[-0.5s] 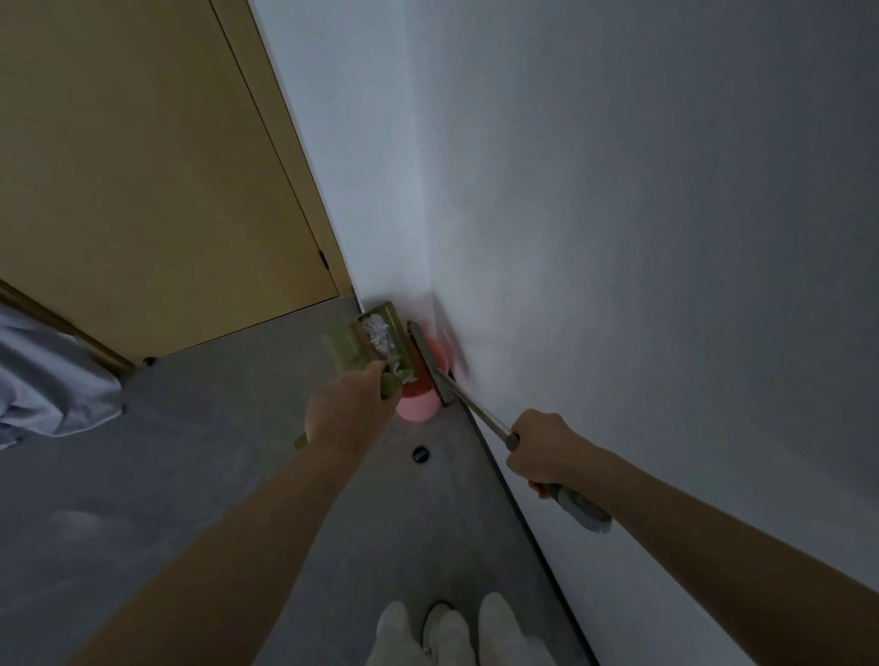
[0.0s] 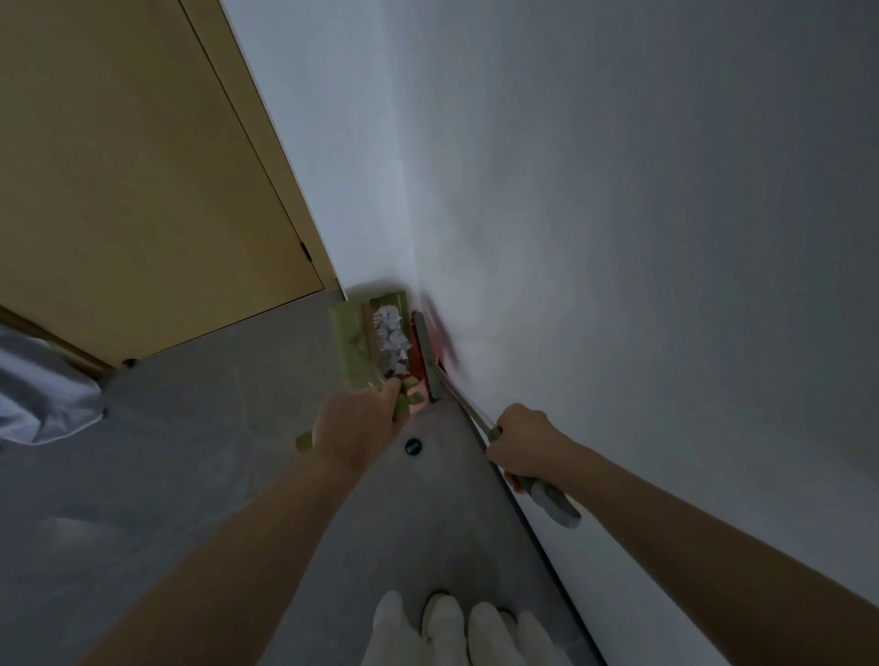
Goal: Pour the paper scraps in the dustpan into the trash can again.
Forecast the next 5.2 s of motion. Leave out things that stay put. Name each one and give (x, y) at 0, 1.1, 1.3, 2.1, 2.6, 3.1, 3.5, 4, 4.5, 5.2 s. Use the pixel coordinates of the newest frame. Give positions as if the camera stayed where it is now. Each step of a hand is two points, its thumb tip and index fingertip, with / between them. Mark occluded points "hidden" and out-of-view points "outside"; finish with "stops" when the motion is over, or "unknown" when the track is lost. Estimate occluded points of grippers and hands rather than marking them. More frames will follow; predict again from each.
green long-handled dustpan: (371, 341) (363, 333) (362, 331) (367, 324) (360, 326) (369, 327) (364, 338) (342, 360) (341, 505) (358, 563)
broom with gray-tipped handle: (470, 409) (449, 411) (449, 411) (451, 414) (446, 413) (453, 414) (453, 411) (464, 428) (497, 445) (458, 536)
left hand: (398, 405)/(384, 400) (373, 464)/(373, 450) (381, 466)/(383, 459) (377, 504)/(382, 491) (394, 458)/(393, 457) (410, 466)/(412, 467) (413, 440)/(407, 440) (379, 393)/(365, 392) (275, 391)/(250, 392) (348, 461)/(335, 485)
right hand: (495, 445)/(501, 453) (467, 442)/(468, 449) (470, 446)/(470, 452) (470, 455)/(469, 465) (469, 447)/(466, 454) (478, 453)/(476, 462) (478, 448)/(481, 458) (486, 450)/(498, 457) (534, 462)/(539, 464) (498, 532)/(505, 531)

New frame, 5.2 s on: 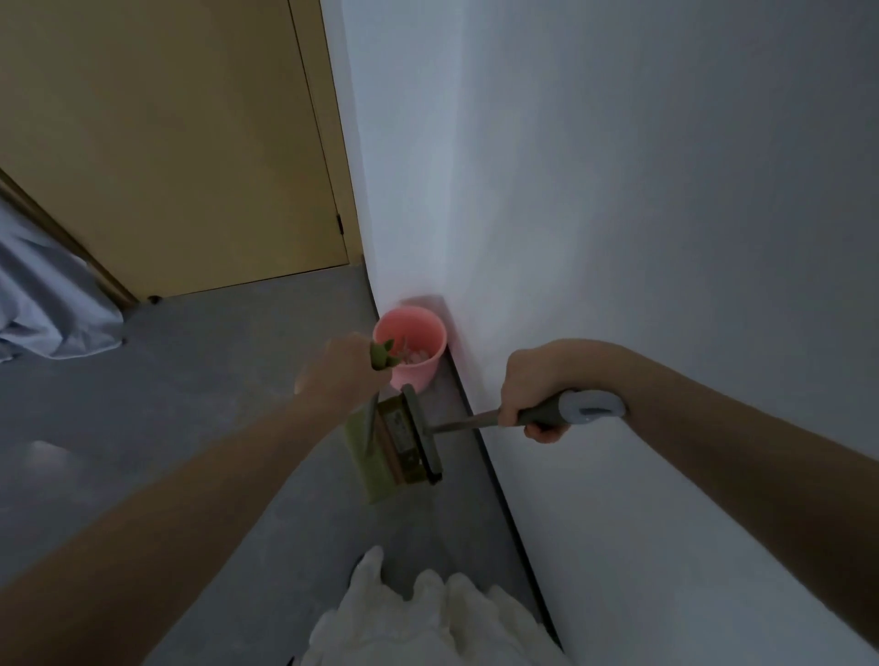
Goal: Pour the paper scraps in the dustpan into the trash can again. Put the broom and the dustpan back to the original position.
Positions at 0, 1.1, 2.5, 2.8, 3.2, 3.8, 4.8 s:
green long-handled dustpan: (385, 445) (351, 395) (388, 258) (364, 282) (368, 284) (411, 289) (427, 304)
broom with gray-tipped handle: (481, 420) (400, 336) (406, 230) (396, 233) (408, 257) (436, 279) (457, 294)
left hand: (387, 364)/(378, 376) (385, 354)/(376, 362) (408, 277)/(403, 278) (398, 279)/(389, 278) (410, 288)/(407, 282) (451, 296)/(445, 288) (472, 279)/(493, 284)
right hand: (513, 423)/(521, 418) (395, 332)/(398, 339) (398, 233)/(396, 224) (388, 232)/(387, 231) (408, 257)/(403, 257) (446, 276)/(442, 276) (479, 282)/(471, 291)

